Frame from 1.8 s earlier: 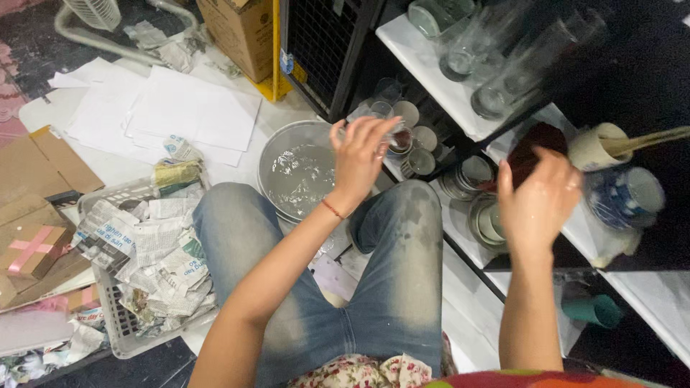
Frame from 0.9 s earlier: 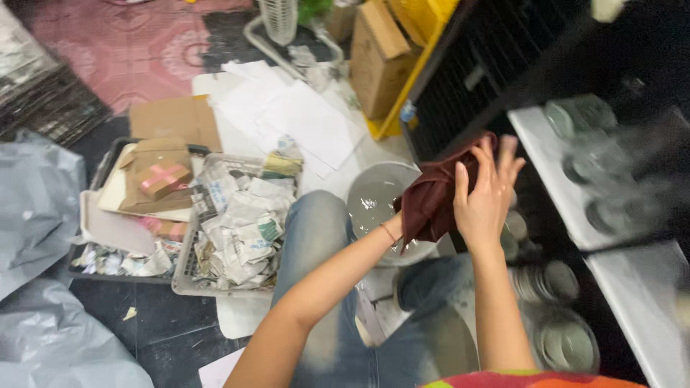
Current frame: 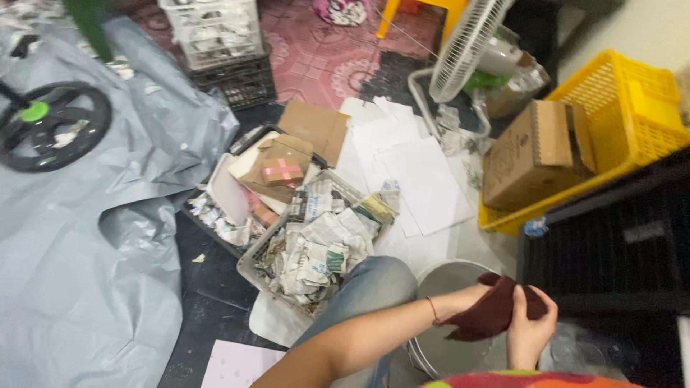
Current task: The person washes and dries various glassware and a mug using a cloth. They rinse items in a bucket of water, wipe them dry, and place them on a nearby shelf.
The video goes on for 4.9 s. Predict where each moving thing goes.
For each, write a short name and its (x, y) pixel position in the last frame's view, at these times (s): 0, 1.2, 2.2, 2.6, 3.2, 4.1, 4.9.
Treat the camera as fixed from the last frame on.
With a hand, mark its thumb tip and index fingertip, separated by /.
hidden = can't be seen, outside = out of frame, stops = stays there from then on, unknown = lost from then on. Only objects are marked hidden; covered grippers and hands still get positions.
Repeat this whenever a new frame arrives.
maroon cloth: (492, 309) (486, 315) (491, 318) (485, 318) (498, 288) (470, 308) (484, 291)
left hand: (514, 307)/(529, 303) (486, 330)/(490, 307) (476, 339)/(476, 331) (465, 332)/(463, 324) (482, 302)/(484, 287) (453, 306)/(467, 299) (468, 303)/(477, 286)
right hand: (517, 291)/(532, 290) (519, 299)/(516, 305) (505, 303)/(507, 314) (506, 303)/(509, 311) (491, 304)/(509, 290) (469, 317)/(465, 304) (480, 302)/(480, 289)

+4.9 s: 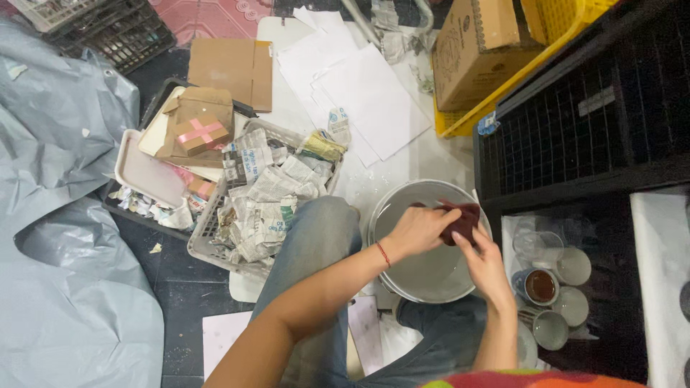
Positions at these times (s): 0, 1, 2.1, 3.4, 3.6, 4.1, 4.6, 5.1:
maroon cloth: (460, 221) (467, 238) (438, 251) (469, 235) (450, 261) (482, 249) (466, 246) (472, 252)
small clear flared glass: hidden (458, 221) (451, 228) (454, 227) (452, 237) (463, 223) (457, 226) (471, 233)
left hand: (446, 235)/(453, 215) (454, 201)/(453, 204) (450, 193)/(441, 199) (460, 204)/(451, 210) (467, 221)/(452, 219) (444, 194)/(447, 213) (448, 190)/(448, 206) (452, 201)/(453, 220)
right hand: (456, 235)/(455, 219) (475, 240)/(477, 223) (448, 253)/(443, 234) (471, 241)/(477, 236) (478, 240)/(471, 231) (520, 242)/(512, 228) (462, 254)/(467, 239) (480, 246)/(487, 243)

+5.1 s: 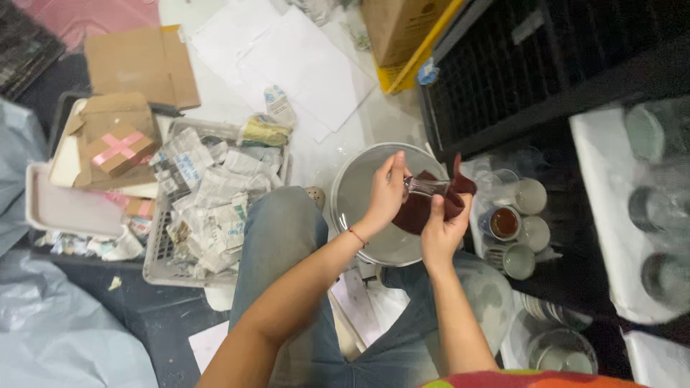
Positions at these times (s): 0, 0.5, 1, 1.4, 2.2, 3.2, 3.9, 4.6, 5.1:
maroon cloth: (431, 205) (486, 219) (540, 239) (544, 228) (572, 218) outside outside stops
small clear flared glass: (426, 186) (459, 215) (581, 168) outside outside hidden hidden hidden hidden
left hand: (400, 158)/(407, 177) (456, 199)/(448, 220) (565, 204)/(584, 188) outside (659, 122)/outside outside outside unknown
right hand: (436, 198)/(443, 192) (471, 217)/(483, 220) (563, 224)/(586, 218) (614, 202)/(647, 202) (621, 195)/(661, 176) outside outside outside outside

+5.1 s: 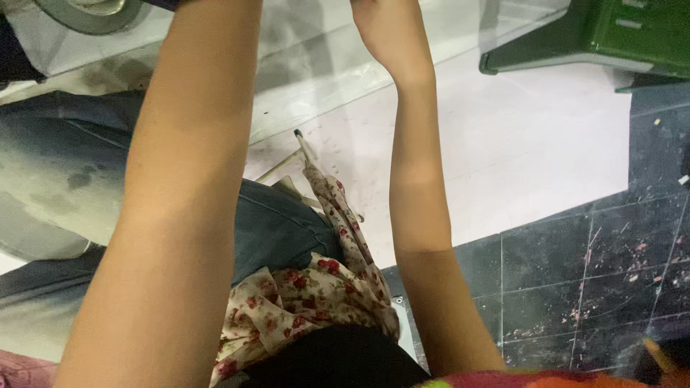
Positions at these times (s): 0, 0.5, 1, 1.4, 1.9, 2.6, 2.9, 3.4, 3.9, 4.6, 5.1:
small clear flared glass: hidden outside (289, 118) (69, 237) (118, 193) (196, 165) (167, 174) (185, 170) (190, 151) (195, 151) (192, 160)
right hand: outside (334, 21)/outside (317, 149)/(308, 143) (139, 233)/(128, 219) (137, 218)/(91, 201) (184, 161)/(197, 162) (171, 184)/(175, 179) (184, 163)/(196, 166) (183, 145)/(194, 154) (174, 154)/(193, 151) (157, 152)/(177, 153)

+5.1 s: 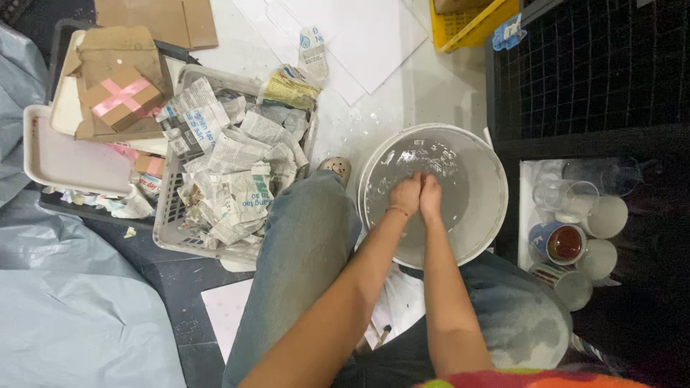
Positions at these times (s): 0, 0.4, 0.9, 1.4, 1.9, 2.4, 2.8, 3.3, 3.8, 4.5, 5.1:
maroon cloth: outside outside outside outside outside outside outside (455, 294) (513, 262) (495, 272) (486, 263)
small clear flared glass: (416, 200) (412, 201) (428, 202) (427, 234) outside outside outside hidden hidden hidden hidden
left hand: (418, 186)/(416, 176) (431, 171)/(433, 182) (434, 178)/(440, 187) (419, 211)/(426, 173) outside outside outside (480, 327)/(498, 291) (452, 333)/(454, 268) (486, 373)/(496, 344) (480, 371)/(473, 330)
right hand: (430, 167)/(420, 173) (422, 178)/(420, 173) (437, 188)/(436, 184) (427, 266)/(432, 240) outside outside outside outside (589, 369)/(565, 325) outside outside

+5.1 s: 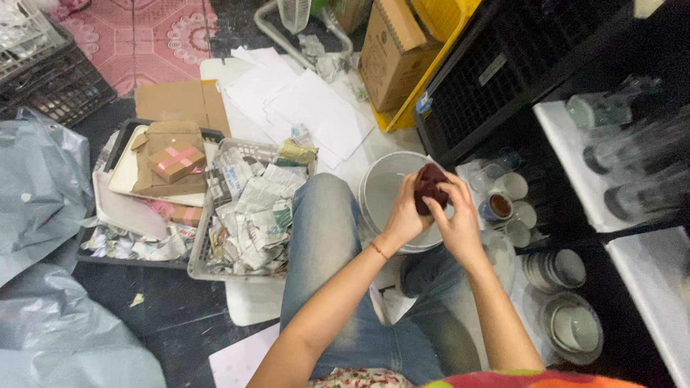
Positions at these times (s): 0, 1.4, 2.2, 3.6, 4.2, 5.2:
maroon cloth: (430, 189) (446, 193) (435, 204) (560, 197) (410, 232) (406, 228)
small clear flared glass: hidden hidden hidden (413, 178) (412, 195) (420, 210)
left hand: (439, 208)/(423, 171) (423, 194)/(419, 178) (418, 196)/(440, 184) (401, 168)/(405, 180) (414, 178)/(412, 192) (416, 181)/(404, 193)
right hand: (428, 201)/(438, 189) (463, 186)/(491, 178) (450, 188)/(462, 188) (614, 177)/(628, 167) (426, 213)/(430, 198) (415, 247)/(412, 216)

